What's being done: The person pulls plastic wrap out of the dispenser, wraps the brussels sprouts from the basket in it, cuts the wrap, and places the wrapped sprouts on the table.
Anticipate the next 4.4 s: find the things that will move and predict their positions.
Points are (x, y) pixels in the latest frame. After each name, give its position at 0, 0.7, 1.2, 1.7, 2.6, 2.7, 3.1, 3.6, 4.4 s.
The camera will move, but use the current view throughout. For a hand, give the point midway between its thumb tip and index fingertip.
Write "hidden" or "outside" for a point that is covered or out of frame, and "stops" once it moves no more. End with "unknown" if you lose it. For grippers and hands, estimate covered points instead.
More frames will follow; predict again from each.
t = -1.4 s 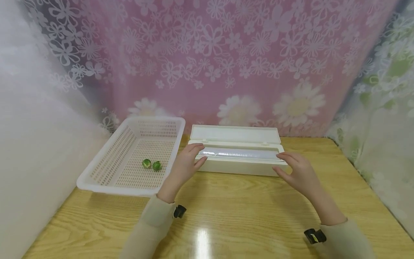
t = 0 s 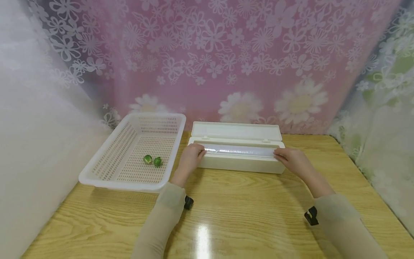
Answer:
clear plastic wrap sheet: (239, 152) (240, 150) (242, 149) (242, 148) (242, 147) (242, 147) (242, 146) stops
left hand: (210, 152) (211, 151) (212, 150) (211, 151) (209, 144) (209, 144) (209, 142) (208, 140) (208, 138)
right hand: (278, 155) (279, 148) (281, 143) (282, 141) (285, 142) (285, 142) (288, 142) (292, 141) (298, 140)

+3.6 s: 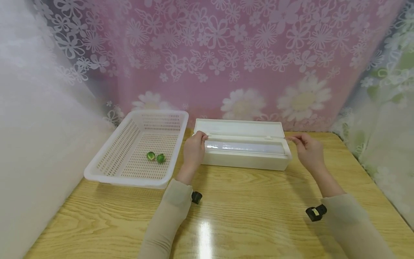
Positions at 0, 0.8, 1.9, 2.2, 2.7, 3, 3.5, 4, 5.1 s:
clear plastic wrap sheet: (246, 142) (248, 141) (250, 143) (251, 149) (248, 162) (247, 167) (243, 172) (242, 173) (240, 176)
left hand: (211, 137) (211, 135) (210, 139) (211, 150) (211, 171) (212, 180) (209, 189) (205, 188) (195, 188)
right hand: (295, 138) (301, 137) (313, 140) (314, 151) (307, 175) (302, 186) (294, 201) (291, 206) (289, 209)

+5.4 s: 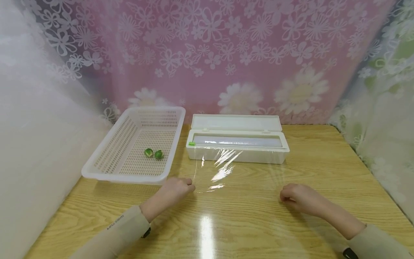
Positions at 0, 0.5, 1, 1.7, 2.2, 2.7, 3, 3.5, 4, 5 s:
left hand: (193, 189) (193, 190) (194, 192) (193, 193) (194, 196) (196, 197) (203, 189) (189, 165) (164, 149) (159, 144)
right hand: (287, 202) (286, 202) (285, 201) (284, 193) (280, 192) stops

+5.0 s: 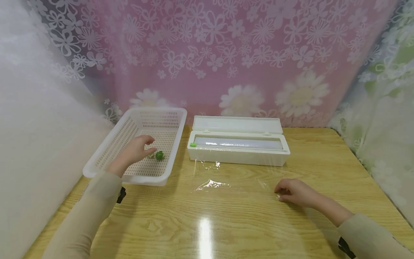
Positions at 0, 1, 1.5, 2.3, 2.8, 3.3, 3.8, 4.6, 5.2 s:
green brussels sprout: (160, 155) (160, 155) (160, 155) (160, 155) (161, 158) (161, 162) (162, 154) (168, 132) (203, 138)
left hand: (161, 145) (162, 146) (166, 149) (167, 155) (166, 158) (166, 161) (168, 155) (174, 131) (208, 138)

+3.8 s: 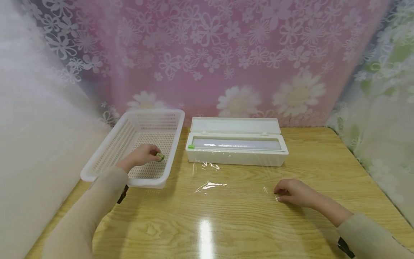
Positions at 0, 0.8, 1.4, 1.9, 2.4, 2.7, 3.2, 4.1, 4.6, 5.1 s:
green brussels sprout: (160, 156) (166, 134) (201, 139) (227, 156) (236, 173) (235, 175) (236, 180) stops
left hand: (166, 156) (171, 133) (205, 139) (233, 157) (242, 176) (241, 178) stops
right hand: (279, 196) (279, 197) (281, 195) (280, 195) (281, 195) (281, 195) (281, 196) (267, 196) (266, 191) (266, 186)

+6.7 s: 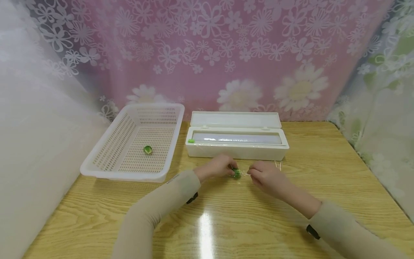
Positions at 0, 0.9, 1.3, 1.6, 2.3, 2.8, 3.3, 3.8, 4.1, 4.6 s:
clear plastic wrap sheet: (240, 163) (238, 161) (237, 160) (237, 159) (237, 157) stops
right hand: (254, 173) (245, 173) (245, 171) (245, 170) (242, 170) stops

